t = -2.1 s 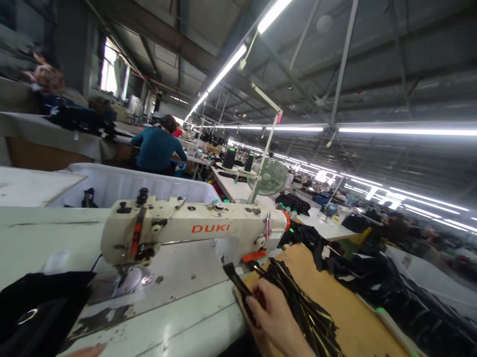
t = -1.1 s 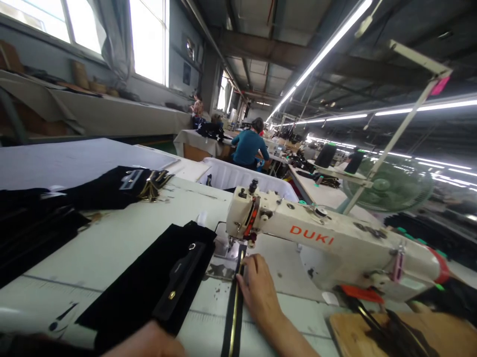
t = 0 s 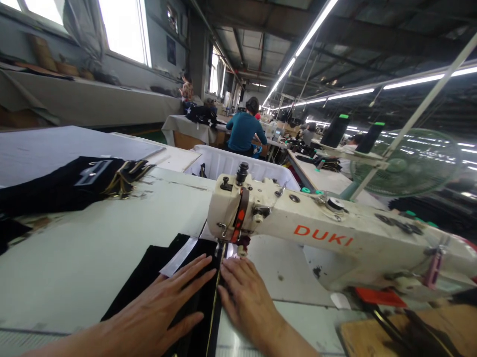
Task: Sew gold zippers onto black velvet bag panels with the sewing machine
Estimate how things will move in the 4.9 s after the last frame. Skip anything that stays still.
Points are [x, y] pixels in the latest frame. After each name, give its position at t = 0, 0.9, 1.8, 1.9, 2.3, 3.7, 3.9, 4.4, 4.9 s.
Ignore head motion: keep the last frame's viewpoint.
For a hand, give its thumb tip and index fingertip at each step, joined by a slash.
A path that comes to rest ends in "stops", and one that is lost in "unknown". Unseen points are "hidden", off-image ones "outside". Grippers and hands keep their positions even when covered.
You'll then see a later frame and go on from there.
black zipper with gold teeth: [215, 307] [214, 318] [214, 321] [210, 333] [212, 318] [214, 313] [216, 316] [217, 298] [218, 281]
black velvet bag panel: [164, 307] [155, 318] [157, 330] [145, 345] [151, 320] [134, 351] [131, 355] [127, 349] [147, 302]
left hand: [200, 316]/[218, 273] [201, 324]/[220, 271] [199, 342]/[219, 275] [197, 340]/[219, 276] [189, 341]/[217, 274] outside/[211, 325] outside/[205, 350] outside outside/[200, 328]
right hand: [220, 286]/[216, 267] [225, 279]/[217, 261] [221, 280]/[218, 261] [221, 281]/[219, 263] [221, 282]/[215, 267] [210, 353]/[208, 314] outside/[197, 349] outside [208, 324]/[202, 326]

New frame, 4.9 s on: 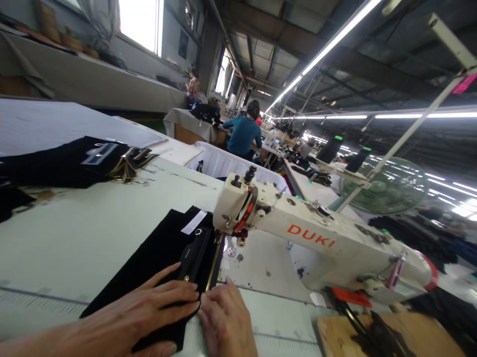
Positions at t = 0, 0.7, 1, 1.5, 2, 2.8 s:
black zipper with gold teeth: [214, 269] [218, 242] [218, 238] stops
black velvet bag panel: [160, 273] [179, 236] [184, 228] [187, 222] [187, 221] [187, 218]
left hand: [170, 340]/[197, 306] [188, 287]/[214, 263] [194, 273]/[216, 253] [196, 264]/[218, 248] [198, 261]/[219, 248] [201, 253]/[220, 245]
right hand: [203, 304]/[197, 306] [214, 265]/[208, 263] [219, 256]/[210, 250] [226, 249]/[226, 249] [240, 242]/[237, 236] [223, 254]/[214, 243]

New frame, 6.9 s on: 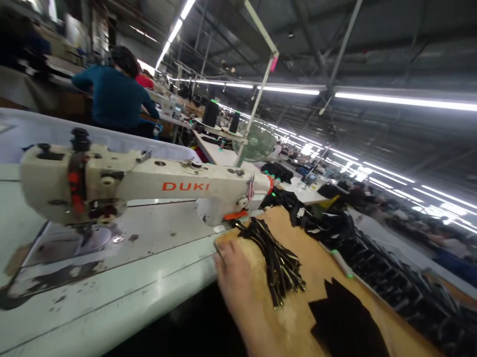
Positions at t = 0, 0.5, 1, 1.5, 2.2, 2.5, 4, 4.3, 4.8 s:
black zipper with gold teeth: hidden [270, 249] [232, 261] [103, 301] [78, 314] [114, 297] [85, 297] [84, 299] [83, 301]
right hand: [219, 256]/[215, 248] [264, 232]/[269, 239] [242, 228]/[231, 239] [130, 239]/[124, 257] [88, 265]/[92, 268] [114, 254]/[101, 248] [85, 271]/[73, 258] stops

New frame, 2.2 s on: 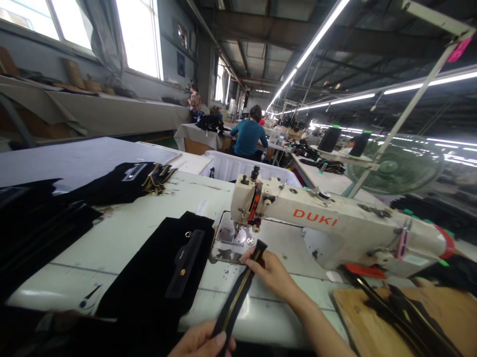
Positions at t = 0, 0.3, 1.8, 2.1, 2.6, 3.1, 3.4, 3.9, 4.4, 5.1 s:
black zipper with gold teeth: [238, 293] [248, 291] [238, 280] [238, 281] [238, 283] [237, 279] [237, 270] [238, 270] [236, 276] [238, 270]
black velvet bag panel: [158, 278] [158, 278] [210, 264] [209, 266] [207, 264] [206, 259] [207, 250] [208, 245] [204, 269] [198, 274]
right hand: [245, 258]/[244, 260] [249, 253]/[244, 245] [239, 259]/[234, 246] [238, 258]/[234, 246] [238, 260]/[234, 247] [238, 260]/[234, 245] [239, 253]/[235, 240] [240, 250]/[236, 236] [239, 265]/[234, 252] [239, 304]/[226, 291]

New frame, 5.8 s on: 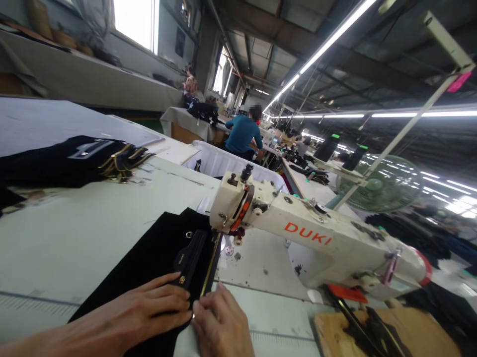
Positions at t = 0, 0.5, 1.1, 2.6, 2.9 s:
black zipper with gold teeth: [211, 268] [214, 259] [215, 242] stops
black velvet bag panel: hidden hidden [180, 236] [180, 224] [179, 226]
right hand: [195, 313]/[188, 314] [206, 286]/[197, 285] [214, 258]/[207, 256] [233, 236]/[230, 235] [219, 259]/[214, 249]

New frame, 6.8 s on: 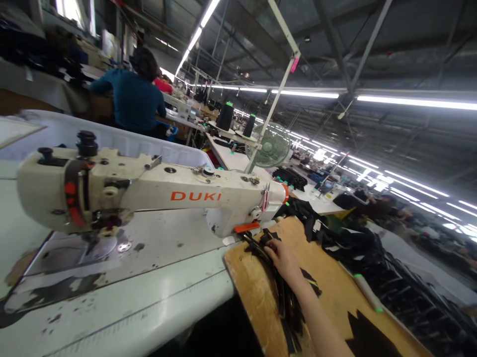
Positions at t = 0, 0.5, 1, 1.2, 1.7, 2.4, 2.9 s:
black zipper with gold teeth: [277, 263] [285, 217] [70, 339] [74, 329] [61, 333] [67, 341] [75, 340]
right hand: [267, 247]/[264, 250] [292, 222]/[285, 229] [61, 312]/[53, 335] [80, 277]/[100, 269] [100, 282]/[84, 273] [104, 279]/[81, 275] [101, 282]/[88, 273]

